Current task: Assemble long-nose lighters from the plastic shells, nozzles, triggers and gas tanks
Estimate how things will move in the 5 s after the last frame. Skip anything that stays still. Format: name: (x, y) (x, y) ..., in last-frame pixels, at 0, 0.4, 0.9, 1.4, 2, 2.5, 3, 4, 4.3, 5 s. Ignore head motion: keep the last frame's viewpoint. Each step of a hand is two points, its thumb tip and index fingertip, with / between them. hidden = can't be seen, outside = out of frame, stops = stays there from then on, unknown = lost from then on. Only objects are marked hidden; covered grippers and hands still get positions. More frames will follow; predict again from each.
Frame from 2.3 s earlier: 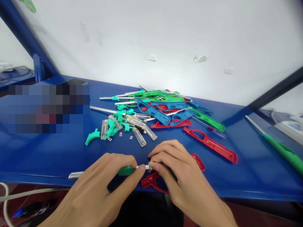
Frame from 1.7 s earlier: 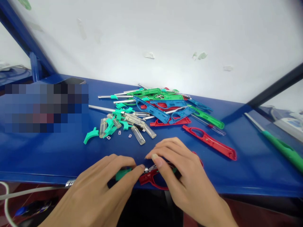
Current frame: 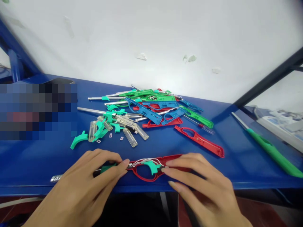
red lighter shell half (inner side up): (160, 165) (160, 165) (159, 164) (160, 166) (161, 167) (161, 168) (161, 172) (161, 173) (160, 174) (161, 171)
metal nozzle with green collar and wired trigger: (104, 170) (104, 170) (105, 168) (107, 163) (108, 165) (109, 165) (109, 166) (109, 167) (110, 167) (110, 162)
left hand: (115, 172)/(128, 166) (117, 173)/(130, 167) (119, 169)/(134, 160) (119, 168)/(132, 159) (138, 155)/(147, 163) (138, 157)/(146, 166) (136, 159)/(148, 166) (128, 172)/(146, 171) (128, 170)/(147, 172) (122, 166)/(135, 158)
right hand: (175, 176)/(164, 171) (173, 176)/(161, 172) (171, 177)/(162, 170) (164, 176)/(160, 158) (158, 184)/(151, 162) (158, 183)/(152, 165) (161, 184)/(155, 167) (162, 182)/(155, 169) (163, 182)/(157, 170) (163, 179)/(156, 167)

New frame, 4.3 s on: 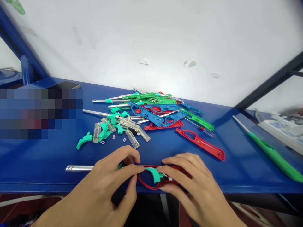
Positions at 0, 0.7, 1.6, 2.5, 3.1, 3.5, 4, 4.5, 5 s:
red lighter shell half (inner side up): (162, 175) (162, 172) (164, 170) (165, 169) (158, 176) (157, 175) (158, 173) stops
red lighter shell cover with green switch: (201, 144) (201, 144) (201, 144) (212, 143) (165, 169) (164, 168) stops
left hand: (131, 171)/(149, 172) (124, 166)/(137, 159) (115, 168)/(135, 163) (114, 168)/(135, 164) (116, 168)/(133, 164) (125, 167)/(133, 146) (119, 168)/(136, 158) (116, 168)/(137, 159) (118, 170)/(138, 167)
right hand: (164, 183)/(158, 171) (164, 180)/(158, 168) (202, 150)/(201, 138) (212, 148)/(200, 145) (175, 174)/(169, 157) (174, 172)/(167, 156) (171, 171)/(163, 155) stops

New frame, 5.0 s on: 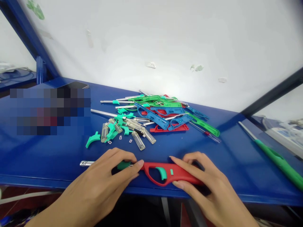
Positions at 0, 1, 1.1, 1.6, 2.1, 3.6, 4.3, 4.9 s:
red lighter shell half (inner side up): (166, 177) (169, 178) (169, 178) (172, 177) (175, 176) (175, 177) (175, 178) (177, 181)
metal nozzle with green collar and wired trigger: (120, 165) (121, 167) (121, 167) (119, 168) (125, 166) (128, 156) (127, 157) (120, 163)
red lighter shell cover with green switch: (169, 172) (171, 174) (171, 173) (173, 173) (175, 170) (176, 171) (176, 172) (178, 175)
left hand: (125, 171)/(145, 170) (131, 168)/(147, 170) (132, 167)/(147, 170) (127, 170)/(146, 171) (131, 166)/(153, 158) (131, 175)/(155, 170) (123, 178)/(154, 174) unknown
right hand: (178, 177)/(170, 160) (179, 180)/(170, 161) (178, 179)/(169, 162) (178, 175)/(175, 164) (186, 172)/(172, 164) (181, 172)/(173, 164) (183, 177)/(175, 167) (183, 177)/(178, 170)

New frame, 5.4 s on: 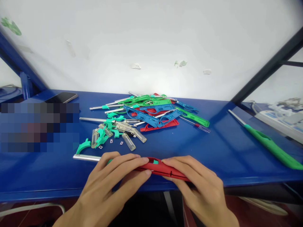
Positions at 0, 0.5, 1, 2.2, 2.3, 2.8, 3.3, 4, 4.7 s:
metal nozzle with green collar and wired trigger: (113, 162) (115, 163) (119, 158) (114, 161) (113, 161) (114, 166) (112, 169) (112, 167) (115, 167)
red lighter shell cover with green switch: (166, 169) (165, 170) (165, 168) (166, 170) (167, 168) (166, 171) (163, 169) (163, 168) (172, 160)
right hand: (171, 171)/(163, 164) (172, 173)/(165, 165) (172, 172)/(163, 164) (168, 175)/(164, 165) (168, 176)/(165, 165) (165, 170)/(161, 163) (163, 173)/(161, 164) (165, 171)/(162, 165) (175, 164)/(169, 154)

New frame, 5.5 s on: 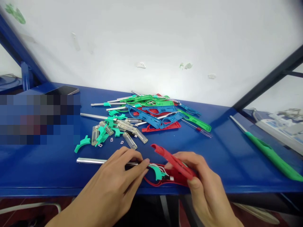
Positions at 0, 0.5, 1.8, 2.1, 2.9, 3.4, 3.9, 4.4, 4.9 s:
red lighter shell half (inner side up): (168, 177) (163, 176) (161, 172) (160, 170) (158, 170) stops
red lighter shell cover with green switch: (179, 166) (175, 185) (167, 191) (165, 190) (168, 183) stops
left hand: (142, 167)/(154, 168) (139, 167)/(153, 166) (137, 173)/(152, 167) (134, 172)/(151, 170) (125, 167)/(145, 153) (129, 160)/(139, 169) (131, 162)/(139, 168) (130, 160)/(141, 169) (130, 159)/(139, 170)
right hand: (188, 177)/(173, 162) (167, 225)/(166, 176) (159, 226)/(161, 176) (157, 223)/(160, 175) (167, 218)/(161, 171) (167, 215)/(161, 170) (164, 215)/(162, 171) (164, 213)/(160, 171) (164, 216)/(160, 171)

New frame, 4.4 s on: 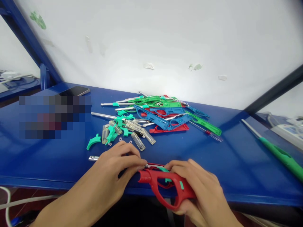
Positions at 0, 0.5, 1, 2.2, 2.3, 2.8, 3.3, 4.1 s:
red lighter shell half (inner side up): (166, 172) (166, 171) (166, 172) (169, 178) (169, 176) (170, 175) (170, 179) (173, 178)
metal nozzle with green collar and wired trigger: (126, 163) (126, 161) (126, 163) (122, 168) (122, 167) (126, 163) stops
red lighter shell cover with green switch: (178, 185) (177, 185) (177, 185) (184, 178) (185, 175) stops
left hand: (139, 159)/(149, 168) (138, 158)/(147, 170) (138, 159)/(150, 169) (137, 166)/(151, 164) (136, 166)/(149, 159) (129, 166)/(151, 166) (138, 167)/(151, 160) (143, 162)/(151, 165)
right hand: (176, 215)/(170, 172) (176, 217)/(169, 172) (177, 215)/(169, 172) (190, 207)/(172, 173) (190, 206)/(173, 173) (188, 202)/(171, 172) (186, 201)/(172, 171) (184, 200)/(171, 173)

